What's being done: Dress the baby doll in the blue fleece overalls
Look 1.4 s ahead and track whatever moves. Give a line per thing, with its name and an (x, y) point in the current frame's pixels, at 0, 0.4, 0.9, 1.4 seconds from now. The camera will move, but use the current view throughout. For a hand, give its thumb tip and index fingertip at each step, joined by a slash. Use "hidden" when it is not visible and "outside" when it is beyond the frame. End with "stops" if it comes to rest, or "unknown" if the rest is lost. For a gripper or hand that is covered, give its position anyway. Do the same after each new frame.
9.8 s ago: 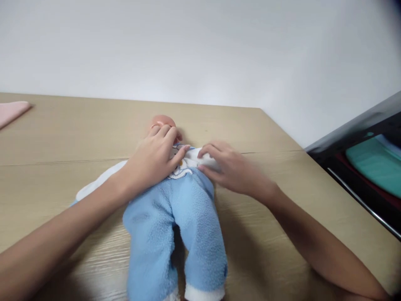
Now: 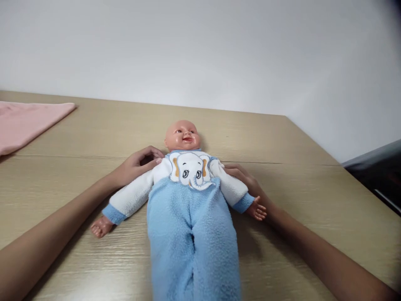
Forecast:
blue fleece overalls: (191, 222) (184, 224) (184, 224) (189, 232)
left hand: (163, 159)/(164, 160) (163, 158)/(163, 158) (158, 153)/(158, 154) (161, 180)/(158, 169)
right hand: (223, 177)/(219, 170) (227, 184)/(219, 179) (229, 173)/(224, 169) (224, 198)/(218, 173)

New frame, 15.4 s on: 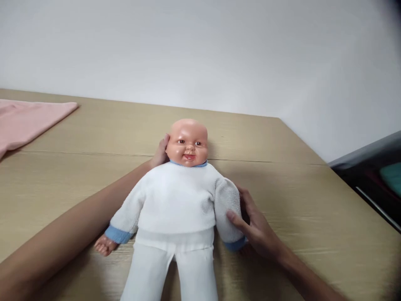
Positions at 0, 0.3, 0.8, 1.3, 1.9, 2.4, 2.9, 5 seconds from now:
baby doll in white top: (178, 216) (182, 186) (183, 183) (184, 183) (184, 185) (184, 186) (183, 186) (189, 229)
left hand: (171, 130)/(190, 135) (173, 120)/(191, 127) (182, 124)/(197, 134) (183, 128)/(194, 135) (188, 145)/(183, 127) (188, 144)/(183, 130) (181, 139)/(181, 128) outside/(150, 274)
right hand: (227, 211)/(227, 185) (226, 202)/(228, 185) (227, 204)/(230, 189) (227, 205)/(228, 188) (228, 204)/(227, 188) (228, 207)/(228, 189) (228, 204)/(228, 189) outside

